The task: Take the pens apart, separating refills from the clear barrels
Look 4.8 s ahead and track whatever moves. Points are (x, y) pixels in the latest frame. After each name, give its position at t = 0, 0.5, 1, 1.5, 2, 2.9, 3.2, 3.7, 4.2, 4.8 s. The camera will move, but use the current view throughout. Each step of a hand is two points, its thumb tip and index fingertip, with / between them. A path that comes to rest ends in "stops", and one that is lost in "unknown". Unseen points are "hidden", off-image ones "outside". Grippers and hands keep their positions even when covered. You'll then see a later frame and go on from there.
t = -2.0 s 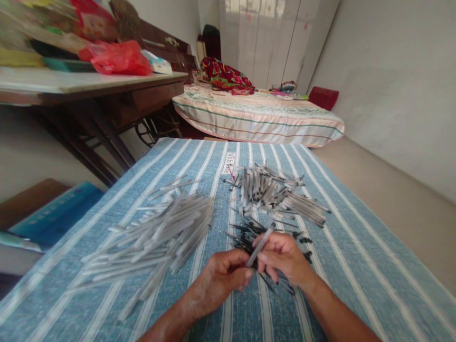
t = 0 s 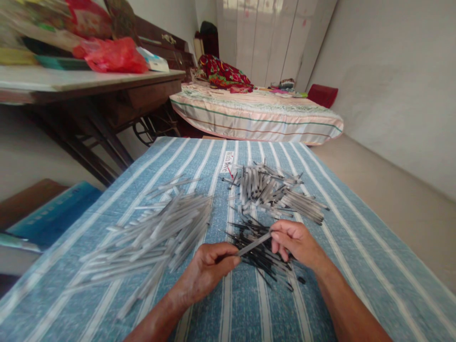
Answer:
clear pen barrel: (254, 244) (255, 244) (253, 243) (256, 246) (194, 220) hidden hidden hidden hidden hidden
clear pen barrel: hidden hidden hidden hidden hidden hidden (291, 212) (250, 238) stops
left hand: (239, 259)/(240, 268) (239, 258)/(239, 271) (238, 257)/(238, 269) (240, 261)/(238, 273) (185, 230)/(185, 227) (223, 246)/(222, 251) (226, 248)/(228, 249) (233, 251)/(236, 247) (230, 250)/(233, 254) (230, 250)/(232, 252)
right hand: (272, 235)/(271, 239) (274, 230)/(278, 243) (280, 235)/(280, 233) (275, 236)/(276, 242) (294, 223)/(297, 230) (294, 219)/(295, 224) (300, 216)/(301, 220) (279, 229)/(281, 237) (280, 232)/(279, 238) (276, 233)/(274, 234)

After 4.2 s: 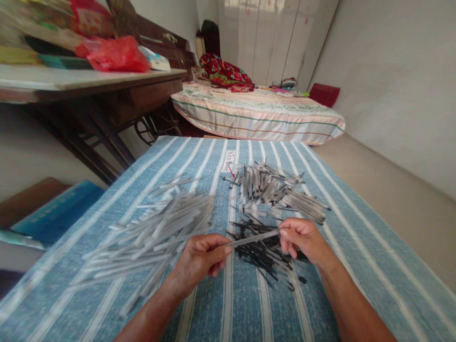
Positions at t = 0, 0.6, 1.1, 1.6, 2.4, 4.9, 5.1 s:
clear pen barrel: hidden hidden hidden hidden hidden (294, 209) (283, 217)
left hand: (232, 249)/(234, 253) (231, 249)/(233, 251) (231, 247)/(233, 250) (231, 247)/(232, 251) (231, 247)/(232, 248) (218, 238)/(218, 240) (229, 246)/(230, 239)
right hand: (281, 232)/(280, 238) (277, 233)/(275, 233) (278, 227)/(281, 239) (276, 231)/(275, 232) (277, 228)/(279, 239) (306, 218)/(305, 219) (287, 224)/(287, 226)

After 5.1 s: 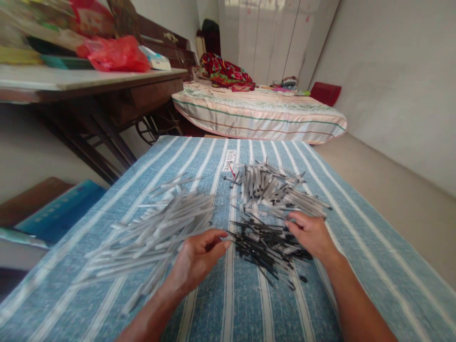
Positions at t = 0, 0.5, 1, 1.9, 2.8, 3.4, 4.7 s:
clear pen barrel: (284, 217) (249, 245) (250, 237) (248, 231) (247, 232) (245, 229) (163, 211)
black pen refill: hidden hidden hidden hidden hidden (271, 227) (285, 211)
left hand: (230, 245)/(231, 239) (234, 247)/(237, 240) (226, 239)/(230, 236) (225, 235)/(226, 233) (224, 234)/(226, 233) (222, 233)/(223, 231) (168, 219)/(162, 223)
right hand: (287, 223)/(287, 225) (265, 247)/(267, 254) (273, 229)/(283, 246) (275, 230)/(274, 235) (275, 228)/(277, 237) (279, 233)/(279, 230) (294, 216)/(293, 218)

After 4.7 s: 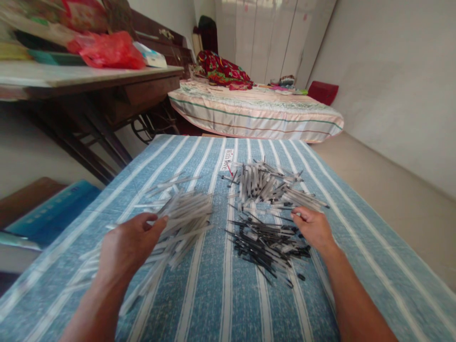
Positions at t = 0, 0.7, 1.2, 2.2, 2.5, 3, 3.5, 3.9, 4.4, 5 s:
clear pen barrel: hidden hidden (286, 202) (253, 229) (256, 230) (253, 235) (254, 239) (252, 236) stops
left hand: (166, 219)/(160, 223) (219, 244)/(222, 242) (212, 233)/(213, 233) (250, 231)/(256, 225) (251, 236)/(255, 231) (249, 242)/(249, 240) (250, 244)/(248, 248) (249, 241)/(246, 247) stops
right hand: (292, 215)/(291, 217) (301, 208)/(307, 199) (291, 209)/(290, 200) (258, 234)/(251, 225) (268, 229)/(268, 239) (268, 225)/(273, 243) (267, 230)/(270, 241) (266, 232)/(269, 238) (265, 230)/(267, 236) (266, 234)/(264, 230)

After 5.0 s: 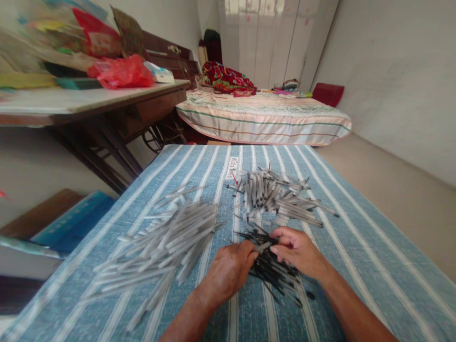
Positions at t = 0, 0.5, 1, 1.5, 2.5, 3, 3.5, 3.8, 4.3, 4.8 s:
clear pen barrel: (258, 249) (240, 243) (213, 234) hidden hidden hidden hidden hidden hidden hidden
black pen refill: hidden (285, 228) (295, 214) hidden hidden hidden hidden hidden hidden hidden
clear pen barrel: hidden hidden hidden (294, 216) (256, 235) stops
left hand: (254, 254)/(252, 260) (242, 246)/(239, 254) (215, 239)/(212, 245) (222, 240)/(216, 244) (245, 241)/(247, 244) (244, 239)/(242, 249) (241, 238)/(240, 248) (239, 237)/(236, 252) (237, 235)/(233, 254) (237, 234)/(231, 253)
right hand: (274, 247)/(272, 243) (293, 231)/(295, 235) (301, 221)/(299, 220) (302, 223)/(303, 222) (284, 225)/(291, 243) (282, 229)/(288, 243) (282, 230)/(283, 242) (281, 234)/(281, 240) (279, 238)/(280, 244) (279, 240)/(279, 241)

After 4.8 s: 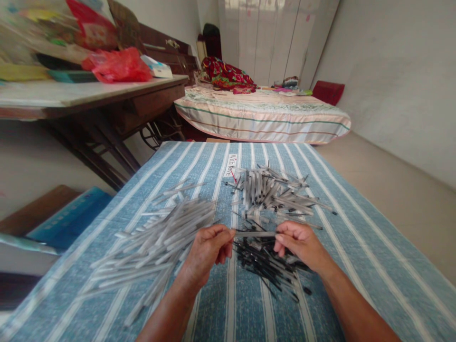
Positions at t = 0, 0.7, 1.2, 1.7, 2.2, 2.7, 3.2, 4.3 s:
clear pen barrel: (253, 234) (254, 235) (253, 233) (254, 237) (253, 240) (211, 230) (204, 237) hidden
black pen refill: hidden hidden hidden hidden hidden (286, 228) (291, 218) hidden
left hand: (235, 231)/(229, 250) (235, 231)/(229, 249) (235, 230)/(229, 249) (235, 233)/(228, 251) (234, 235)/(228, 252) (196, 230)/(191, 242) (184, 223)/(173, 229) (239, 233)/(239, 236)
right hand: (277, 237)/(277, 239) (276, 237)/(278, 237) (277, 236)/(277, 241) (277, 239)/(280, 247) (277, 241)/(279, 247) (302, 232)/(307, 242) (307, 224)/(306, 225) (280, 238)/(285, 251)

